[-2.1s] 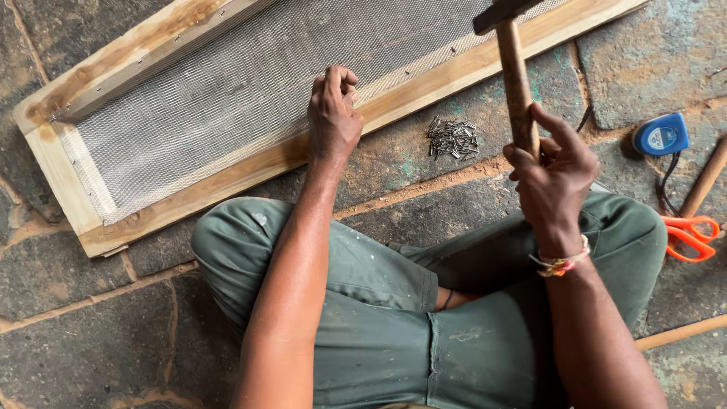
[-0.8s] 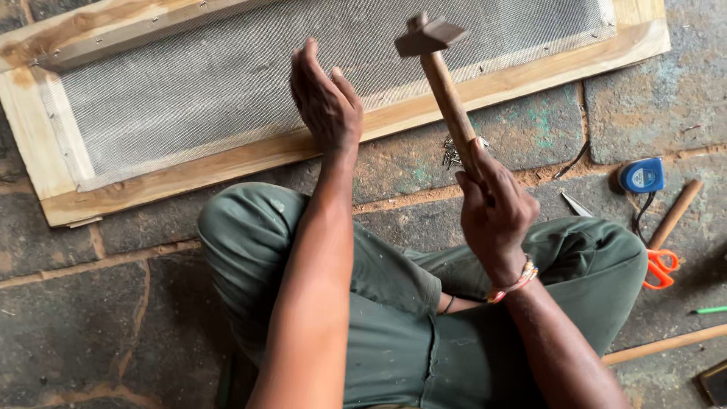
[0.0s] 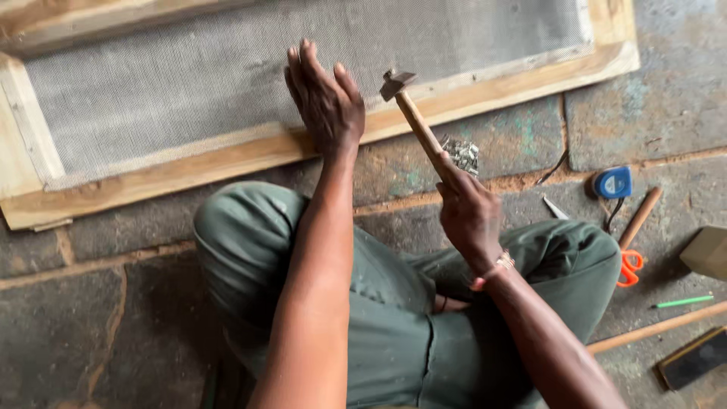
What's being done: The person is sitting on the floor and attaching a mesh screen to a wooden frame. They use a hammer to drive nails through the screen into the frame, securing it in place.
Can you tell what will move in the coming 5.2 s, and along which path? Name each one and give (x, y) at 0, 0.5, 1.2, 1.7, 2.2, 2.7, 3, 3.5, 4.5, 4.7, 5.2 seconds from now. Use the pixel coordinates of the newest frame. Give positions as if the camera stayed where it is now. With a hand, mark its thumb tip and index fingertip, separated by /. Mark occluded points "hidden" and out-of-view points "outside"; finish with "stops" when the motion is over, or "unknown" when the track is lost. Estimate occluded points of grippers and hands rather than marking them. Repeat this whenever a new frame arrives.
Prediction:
wooden-handled hammer: (423, 131) (421, 127) (452, 139) (572, 133) (573, 131) (578, 130) (571, 128) (526, 113) (399, 132) (399, 127) (396, 122)
small metal nail: hidden hidden hidden hidden hidden hidden (355, 97) (341, 96) (337, 103) stops
left hand: (338, 59)/(306, 36) (333, 65)/(305, 41) (341, 64)/(318, 39) (456, 137)/(462, 128) (460, 135)/(468, 127) (424, 103)/(418, 106) (343, 89)/(348, 79) (349, 99)/(344, 100) (338, 107)/(337, 107) (339, 108)/(334, 109) (299, 86)/(291, 62)
right hand: (447, 181)/(449, 155) (452, 181)/(444, 149) (467, 188)/(477, 163) (556, 164)/(576, 141) (570, 157)/(584, 135) (568, 161)/(582, 138) (556, 164)/(576, 139) (514, 167)/(534, 134) (432, 178)/(429, 148) (431, 176)/(426, 146) (427, 172)/(427, 145)

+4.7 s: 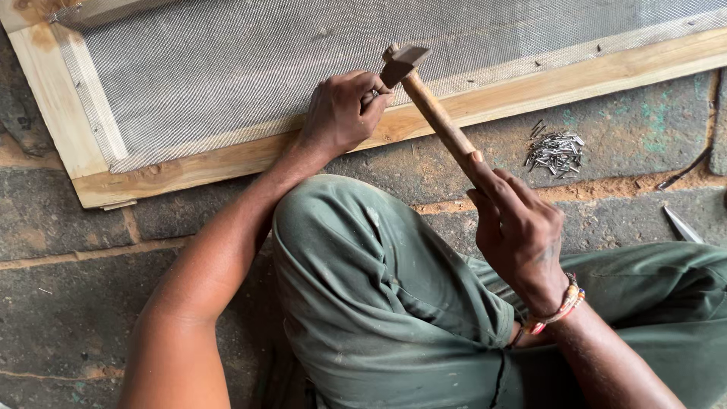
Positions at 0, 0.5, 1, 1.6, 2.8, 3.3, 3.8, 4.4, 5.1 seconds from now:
wooden-handled hammer: (443, 125) (437, 120) (438, 110) (436, 101) (427, 148) (457, 204) (500, 264) stops
wooden frame with mesh screen: (398, 40) (398, 40) (398, 40) (398, 40) (398, 40) (398, 40) (398, 40) outside (595, 9)
left hand: (379, 96)/(373, 96) (332, 75)/(323, 49) (321, 83)/(311, 51) (321, 82)/(315, 57) (315, 83)/(309, 56) (247, 81)/(223, 54) unknown
right hand: (475, 188)/(472, 155) (470, 183)/(472, 154) (462, 182)/(463, 158) (468, 173)/(461, 136) (466, 194)/(456, 169) (479, 250)/(479, 216) (575, 155)/(584, 146) (550, 135)/(560, 137) (546, 179)/(575, 158)

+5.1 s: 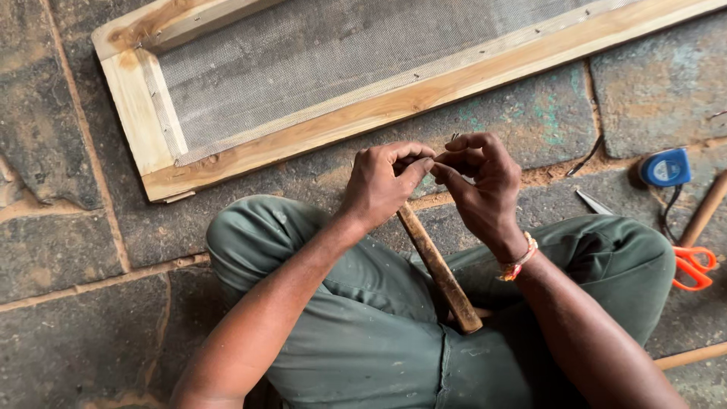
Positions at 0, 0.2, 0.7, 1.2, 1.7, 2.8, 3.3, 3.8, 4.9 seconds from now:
wooden-handled hammer: (426, 250) (426, 250) (426, 250) (426, 250) (443, 191) (448, 113) (426, 105) (426, 98) (385, 85)
small metal nail: (434, 160) (407, 134) (358, 87) (361, 90) hidden (358, 94) (362, 96) (364, 99) hidden
left hand: (427, 162)/(429, 157) (408, 129)/(409, 142) (370, 85)/(362, 91) (366, 89)/(362, 94) (363, 92)/(361, 95) (362, 93)/(359, 98) (360, 96)/(358, 97) (363, 98)/(359, 100) (319, 72)/(297, 50)
right hand: (436, 162)/(451, 142) (432, 168)/(446, 136) (406, 198)/(412, 168) (402, 218)/(411, 192) (427, 194)/(426, 174) (442, 134)/(449, 100) (425, 121)/(421, 96) (422, 118)/(418, 95) (407, 118)/(407, 94)

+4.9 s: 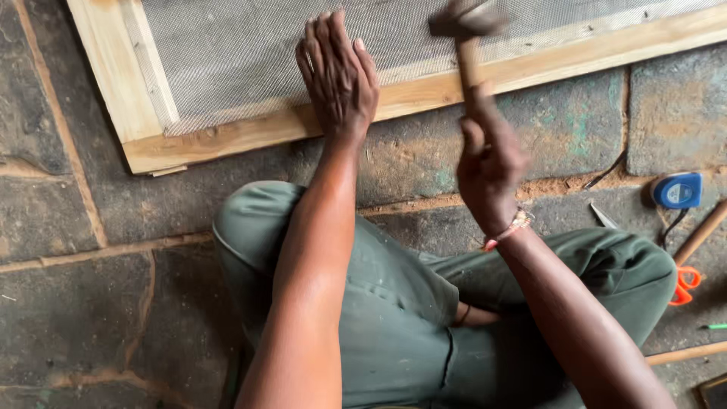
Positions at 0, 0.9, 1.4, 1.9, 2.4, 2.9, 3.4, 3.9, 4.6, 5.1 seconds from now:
wooden-handled hammer: (476, 97) (467, 125) (454, 134) (463, 129) (479, 245) (479, 245) (479, 245) (479, 245) (479, 245) (485, 237)
wooden frame with mesh screen: (415, 17) (415, 17) (415, 17) (415, 17) (415, 17) (398, 37) (462, 5) stops
small metal nail: hidden hidden hidden hidden hidden hidden (489, 142) (482, 154) (397, 74) hidden
left hand: (355, 55)/(333, 26) (356, 53)/(332, 24) (358, 53)/(334, 25) (357, 53)/(334, 24) (125, 26)/(78, 62) (126, 68)/(98, 113) (208, 51)/(170, 66) (476, 152)/(475, 147) (406, 74)/(396, 78) (408, 72)/(399, 77)
right hand: (459, 125)/(463, 99) (462, 109)/(444, 81) (461, 122)/(446, 97) (462, 136)/(459, 105) (459, 181)/(455, 176) (484, 147)/(485, 143) (490, 145)/(492, 139) (483, 163)/(510, 135) (448, 193)/(461, 156) (433, 231)/(448, 202)

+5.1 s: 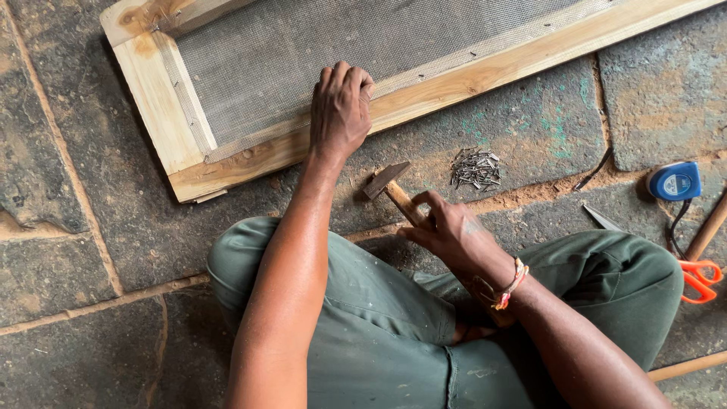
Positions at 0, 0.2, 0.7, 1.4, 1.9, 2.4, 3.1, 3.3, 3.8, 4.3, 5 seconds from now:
wooden-handled hammer: (435, 235) (434, 235) (429, 140) (416, 113) (400, 89) (367, 94) (385, 127) (359, 137) (375, 139) (419, 250) (441, 253)
left hand: (370, 83)/(362, 88) (368, 82)/(363, 88) (369, 85)/(364, 91) (366, 88)/(361, 86) (325, 71)/(301, 45) (320, 72)/(297, 48) (322, 73)/(295, 47) (323, 77)/(298, 49) (316, 79)/(297, 54) (452, 134)/(461, 135) (449, 149)/(450, 147)
right hand: (402, 233)/(417, 204) (405, 239)/(419, 213) (430, 165)/(436, 120) (429, 122)/(425, 98) (424, 117)/(421, 90) (414, 120)/(409, 96) (414, 113)/(393, 88) (411, 127)/(391, 99) (410, 144)/(400, 115) (394, 232)/(401, 205) (401, 232)/(408, 207)

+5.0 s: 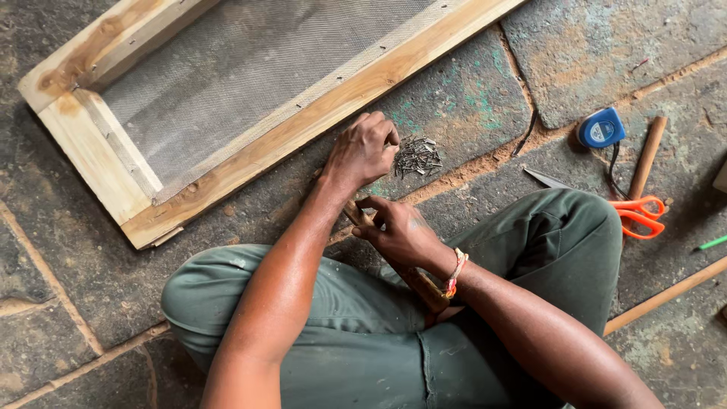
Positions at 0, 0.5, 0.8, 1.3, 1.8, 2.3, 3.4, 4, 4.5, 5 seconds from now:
wooden-handled hammer: (384, 243) (386, 240) (386, 239) (387, 233) (380, 228) (372, 229) (306, 146) (311, 149) (303, 157) (291, 132)
small metal nail: hidden hidden hidden (237, 93) (260, 127) (252, 123) (258, 123) hidden hidden hidden
left hand: (391, 145)/(391, 143) (398, 148)/(395, 139) (393, 144)/(392, 144) (247, 98)/(239, 90) (256, 122)/(255, 126) (252, 116)/(245, 111) (254, 120)/(229, 102) (209, 129)/(178, 108) stops
right hand: (357, 232)/(361, 207) (358, 229)/(362, 205) (359, 229)/(363, 204) (363, 227)/(368, 201) (359, 227)/(369, 207) (352, 227)/(359, 210) (308, 164)/(294, 135) (315, 164)/(303, 134) (310, 166)/(298, 139) (303, 147)/(286, 114)

